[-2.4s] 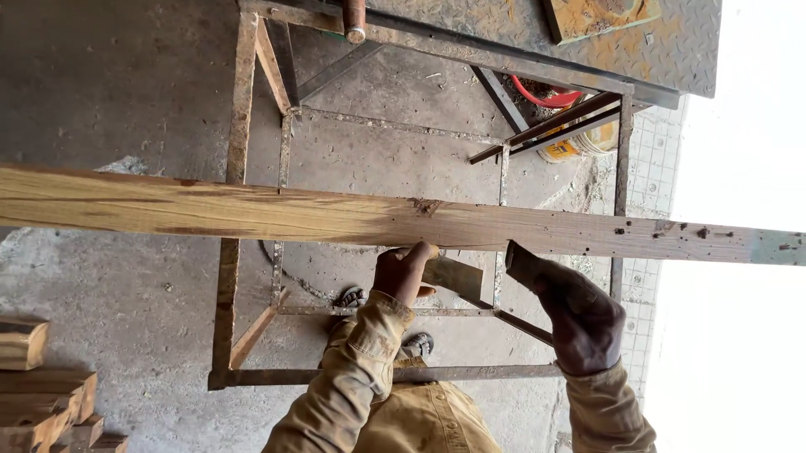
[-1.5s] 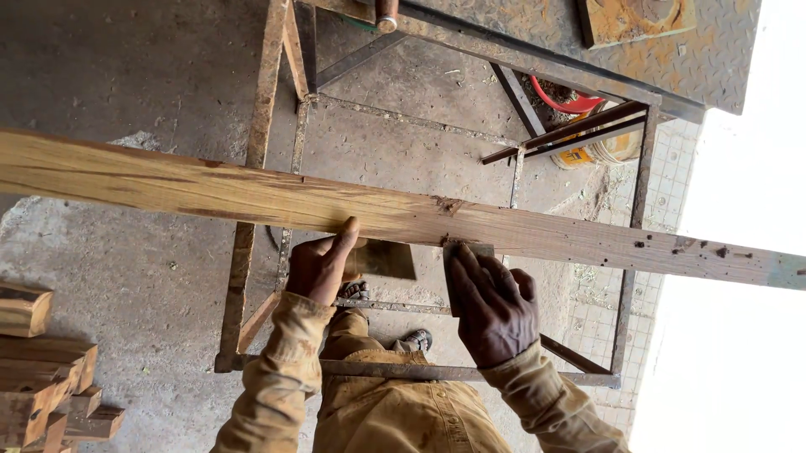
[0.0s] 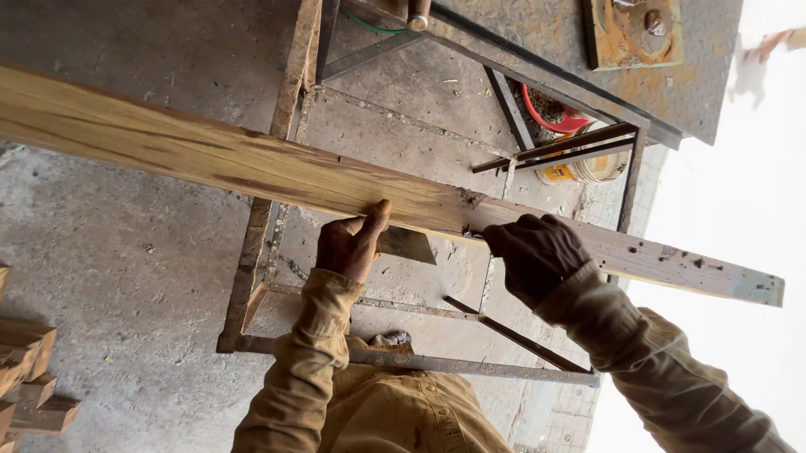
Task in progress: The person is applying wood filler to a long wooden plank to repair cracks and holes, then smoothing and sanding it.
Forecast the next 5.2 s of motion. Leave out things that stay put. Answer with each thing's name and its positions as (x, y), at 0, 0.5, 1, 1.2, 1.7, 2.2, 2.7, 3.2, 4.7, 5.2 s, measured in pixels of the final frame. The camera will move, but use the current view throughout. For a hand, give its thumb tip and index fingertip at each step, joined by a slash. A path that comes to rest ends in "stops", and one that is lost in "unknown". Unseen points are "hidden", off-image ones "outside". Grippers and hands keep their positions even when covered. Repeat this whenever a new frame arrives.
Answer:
dark rectangular metal scraper blade: (480, 235) (526, 241) (474, 228) (455, 244) (449, 250) (448, 254) (449, 255) (460, 254) (507, 258) (499, 260)
left hand: (384, 207)/(382, 238) (385, 208)/(384, 231) (382, 205)/(380, 216) (383, 206)/(379, 215) (384, 207)/(385, 229) (381, 207)/(383, 230) (381, 206)/(382, 229) (382, 208)/(381, 226) (380, 204)/(378, 211) (380, 203)/(375, 205)
right hand: (519, 252)/(492, 244) (545, 242)/(519, 231) (491, 237)/(470, 225) (476, 246)/(461, 230) (456, 258)/(446, 229) (456, 261)/(439, 237) (461, 260)/(439, 240) (475, 256)/(447, 245) (502, 269)/(495, 244) (520, 275)/(491, 249)

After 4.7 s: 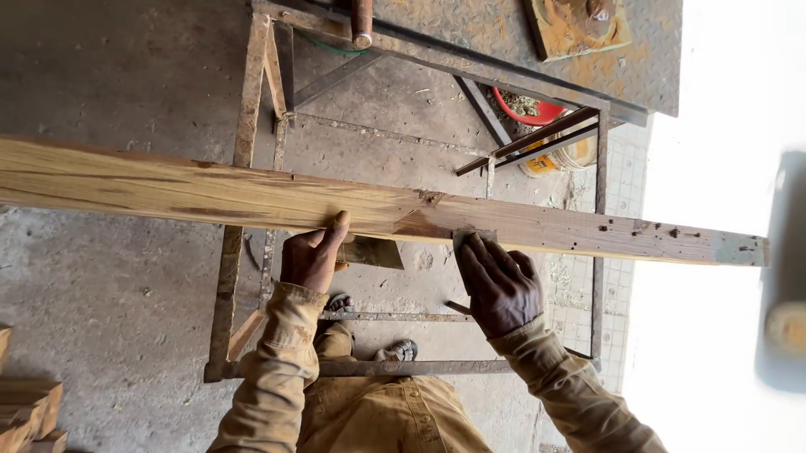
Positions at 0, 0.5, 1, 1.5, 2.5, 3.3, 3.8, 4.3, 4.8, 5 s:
dark rectangular metal scraper blade: (474, 250) (467, 254) (497, 235) (416, 257) (518, 237) (537, 250) (464, 257) (457, 254) (490, 237) (466, 236)
left hand: (343, 217)/(348, 224) (343, 216)/(344, 218) (342, 216)/(346, 233) (338, 217)/(340, 225) (341, 215)/(332, 214) (344, 214)/(337, 214) (341, 212)/(337, 214) (339, 209)/(337, 220) stops
right hand: (470, 262)/(459, 239) (490, 266)/(458, 244) (489, 229)/(496, 246) (440, 264)/(418, 244) (532, 245)/(518, 234) (530, 257)/(523, 236) (475, 267)/(463, 238) (471, 264)/(451, 241) (501, 243)/(486, 238) (473, 241)/(460, 237)

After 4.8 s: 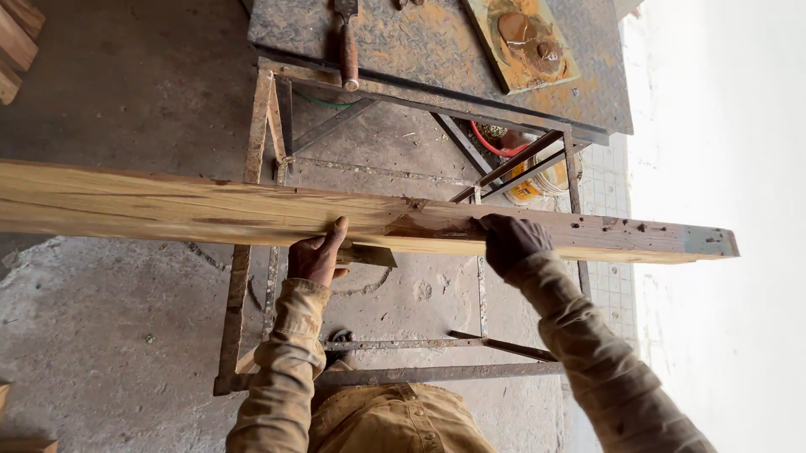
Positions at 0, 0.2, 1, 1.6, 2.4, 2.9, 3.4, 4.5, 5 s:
dark rectangular metal scraper blade: (484, 226) (460, 227) (409, 246) (420, 256) (581, 241) (526, 241) (519, 247) (531, 236) (531, 285)
left hand: (344, 220)/(347, 233) (343, 219)/(347, 233) (340, 216)/(343, 234) (343, 221)/(337, 230) (339, 223)/(333, 227) stops
right hand: (493, 229)/(480, 228) (466, 229)/(456, 230) (427, 247)/(406, 246) (438, 264)/(420, 251) (582, 257)/(585, 239) (515, 255)/(526, 229) (509, 267)/(517, 236) (534, 249)/(518, 238) (508, 232)/(507, 240)

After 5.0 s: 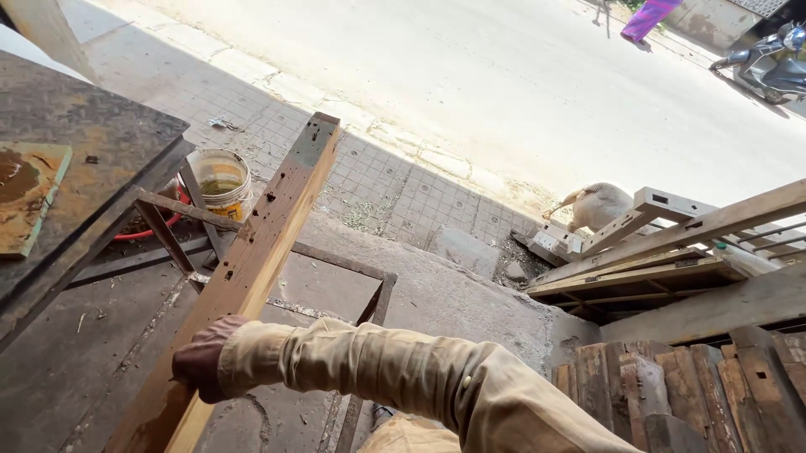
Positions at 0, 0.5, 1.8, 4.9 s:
wide putty-stained metal scraper: hidden outside (349, 403) hidden
dark rectangular metal scraper blade: (276, 355) (329, 366) (425, 245) (20, 146)
right hand: (193, 386)/(208, 380) (325, 364)/(312, 363) (427, 238)/(417, 240) (26, 146)/(7, 147)

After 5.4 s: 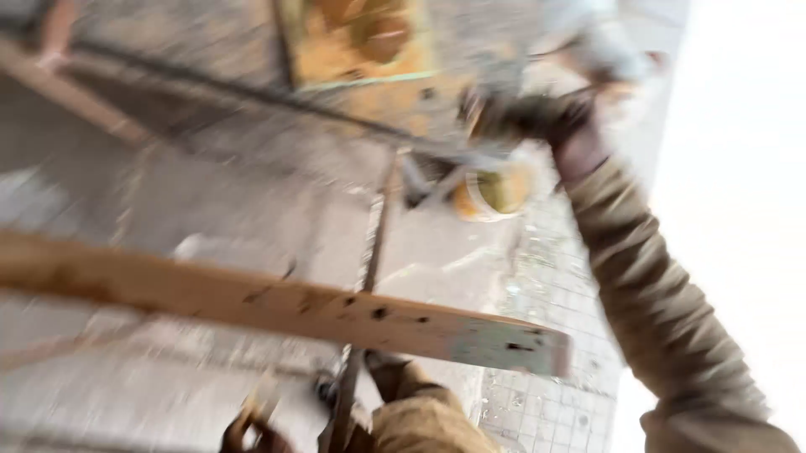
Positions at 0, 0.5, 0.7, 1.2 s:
dark rectangular metal scraper blade: (501, 117) (538, 346) (509, 342) (488, 349)
right hand: (519, 119)/(509, 113) (543, 361)/(538, 340) (513, 359)/(506, 337) (493, 369)/(482, 349)

